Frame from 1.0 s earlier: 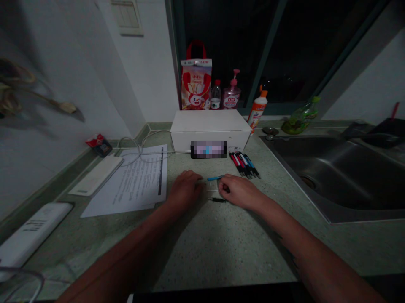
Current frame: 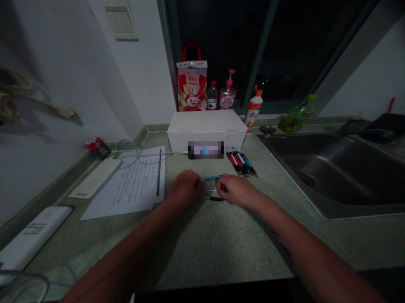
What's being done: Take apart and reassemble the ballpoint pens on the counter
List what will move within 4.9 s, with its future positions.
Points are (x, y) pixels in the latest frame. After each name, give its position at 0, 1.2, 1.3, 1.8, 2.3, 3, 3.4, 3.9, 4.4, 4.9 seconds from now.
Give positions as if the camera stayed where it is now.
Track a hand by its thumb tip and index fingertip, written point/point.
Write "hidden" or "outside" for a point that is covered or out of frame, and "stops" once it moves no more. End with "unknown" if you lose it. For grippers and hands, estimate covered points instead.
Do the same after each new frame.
blue ballpoint pen barrel: (214, 178) (214, 178) (213, 179) (214, 181) (214, 182) (212, 183) (215, 178) (219, 173) stops
black pen grip section: (216, 199) (216, 199) (216, 199) (216, 199) (216, 199) (216, 199) (216, 199) (216, 199) (214, 196) (206, 200)
left hand: (198, 183)/(200, 185) (205, 185)/(208, 188) (205, 184)/(207, 188) (200, 182)/(204, 182) (201, 183)/(204, 186) (202, 183)/(203, 186) (203, 182)/(204, 179) (210, 192)/(210, 195) (210, 198)/(210, 198) (199, 202)/(198, 202)
right hand: (221, 190)/(220, 192) (217, 180)/(212, 177) (217, 181)/(213, 179) (217, 182)/(215, 182) (217, 182)/(214, 182) (215, 183)/(213, 184) (214, 180)/(213, 179) (218, 175)/(218, 174) stops

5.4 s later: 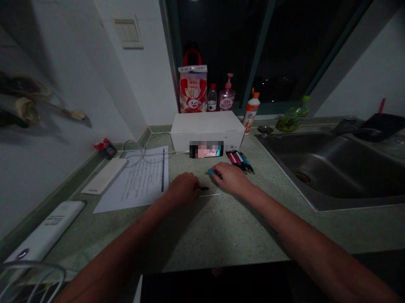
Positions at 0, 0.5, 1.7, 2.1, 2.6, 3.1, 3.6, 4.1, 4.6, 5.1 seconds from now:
blue ballpoint pen barrel: (215, 173) (215, 174) (215, 171) (213, 176) (207, 181) (216, 174) (216, 175) (214, 176) stops
thin white ink refill: (209, 195) (209, 195) (201, 173) (201, 177) (202, 174) (203, 171) (205, 173) (202, 173) stops
small pen spring: hidden hidden hidden hidden (125, 214) (125, 214) (125, 214) (115, 220) (105, 226) (96, 231)
left hand: (197, 190)/(198, 190) (200, 196)/(200, 200) (190, 177)/(193, 177) (194, 179)/(197, 179) (199, 181)/(201, 181) (206, 197)/(204, 195) (160, 182)/(157, 173) (128, 218)/(109, 206) (99, 222)/(92, 222) (104, 231)/(100, 239)
right hand: (214, 174)/(212, 174) (214, 177)/(212, 175) (215, 174)/(212, 172) (213, 178)/(209, 176) (211, 182)/(204, 182) (216, 175)/(211, 174) (214, 177)/(210, 175) stops

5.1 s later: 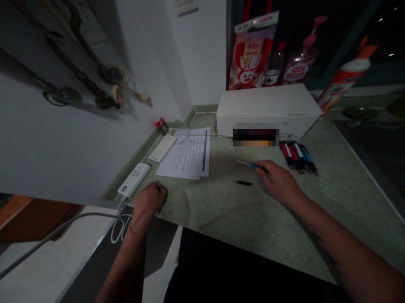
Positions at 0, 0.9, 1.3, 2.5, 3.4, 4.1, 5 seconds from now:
blue ballpoint pen barrel: (256, 167) (264, 160) (262, 161) (262, 162) (271, 158) (267, 159) (255, 166)
black pen grip section: (244, 183) (244, 183) (244, 183) (244, 183) (243, 181) (235, 154) (241, 164)
thin white ink refill: (244, 163) (248, 155) (249, 157) (249, 159) (267, 151) (253, 157) hidden
small pen spring: (159, 188) (242, 151) (241, 154) (244, 156) hidden hidden hidden
left hand: (162, 188)/(160, 192) (236, 152)/(239, 152) (235, 154)/(238, 154) (237, 156)/(240, 157) (244, 184)/(242, 183) (236, 155)/(239, 154) (245, 165)/(247, 167)
right hand: (257, 169)/(251, 166) (265, 162)/(257, 158) (263, 162)/(254, 158) (263, 163)/(254, 159) (270, 158)/(266, 155) (266, 160)/(260, 158) (255, 167)/(250, 165)

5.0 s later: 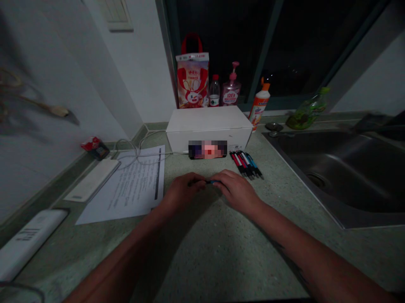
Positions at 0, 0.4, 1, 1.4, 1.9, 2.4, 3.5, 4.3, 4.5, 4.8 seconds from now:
blue ballpoint pen barrel: (213, 182) (212, 183) (217, 186) (215, 182) (216, 181) (216, 181) (216, 169) (223, 182) (224, 181) (220, 170)
black pen grip section: (199, 183) (201, 183) (200, 186) (206, 181) (206, 180) (208, 180) (201, 171) (220, 196) (220, 195) (217, 187)
left hand: (203, 183)/(206, 185) (203, 185)/(207, 185) (203, 186)/(208, 188) (201, 179)/(202, 179) (201, 178)/(202, 180) (201, 179)/(202, 180) (196, 176)/(196, 175) (220, 208)/(217, 205) (220, 208)/(217, 205) (218, 200)/(215, 197)
right hand: (214, 183)/(209, 181) (214, 184)/(209, 183) (213, 187)/(211, 186) (214, 183)/(212, 184) (215, 181)/(213, 183) (215, 182)/(213, 183) (226, 164)/(225, 166) (224, 166)/(225, 164) (224, 165)/(226, 163) (216, 173)/(218, 163)

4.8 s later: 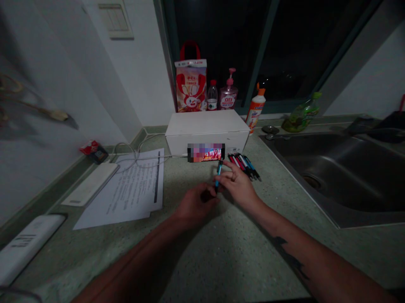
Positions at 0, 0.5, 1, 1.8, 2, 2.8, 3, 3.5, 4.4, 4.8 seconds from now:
blue ballpoint pen barrel: (219, 173) (247, 151) hidden hidden hidden hidden hidden hidden hidden hidden
bunch of red, blue and black pens: (244, 166) (244, 166) (239, 163) (247, 165) (251, 166) (194, 190) (172, 196) (184, 193) (179, 191) (176, 191)
left hand: (217, 202)/(214, 199) (213, 195)/(215, 193) (215, 197)/(216, 194) (216, 199)/(218, 196) (217, 199)/(218, 196) (221, 194)/(211, 174) (209, 182)/(208, 176) (210, 188)/(206, 182) (209, 184)/(204, 184) (208, 182)/(202, 183)
right hand: (215, 176)/(217, 166) (247, 159)/(247, 152) (234, 166)/(244, 156) (258, 168)/(257, 166) (260, 171)/(261, 167) (213, 183)/(213, 175) unknown

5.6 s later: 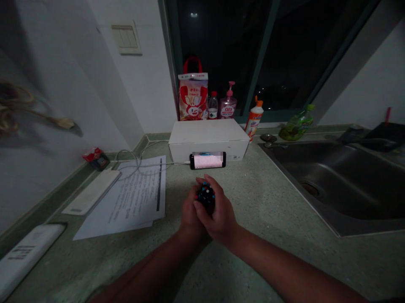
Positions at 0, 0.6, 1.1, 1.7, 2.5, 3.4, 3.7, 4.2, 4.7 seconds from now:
bunch of red, blue and black pens: (206, 196) (211, 197) (207, 197) (164, 177) (160, 187) (161, 188) (160, 189) (139, 201) (139, 201)
red ballpoint pen: hidden hidden hidden hidden hidden hidden hidden (173, 181) (208, 185)
left hand: (206, 192)/(207, 192) (214, 200)/(211, 195) unknown
right hand: (195, 204)/(205, 175) (203, 205)/(211, 177) (201, 204)/(202, 178) (202, 197)/(204, 172) (190, 216)/(190, 192) (189, 219)/(189, 194) (190, 215)/(189, 194) (198, 199)/(193, 182) (215, 186)/(213, 190)

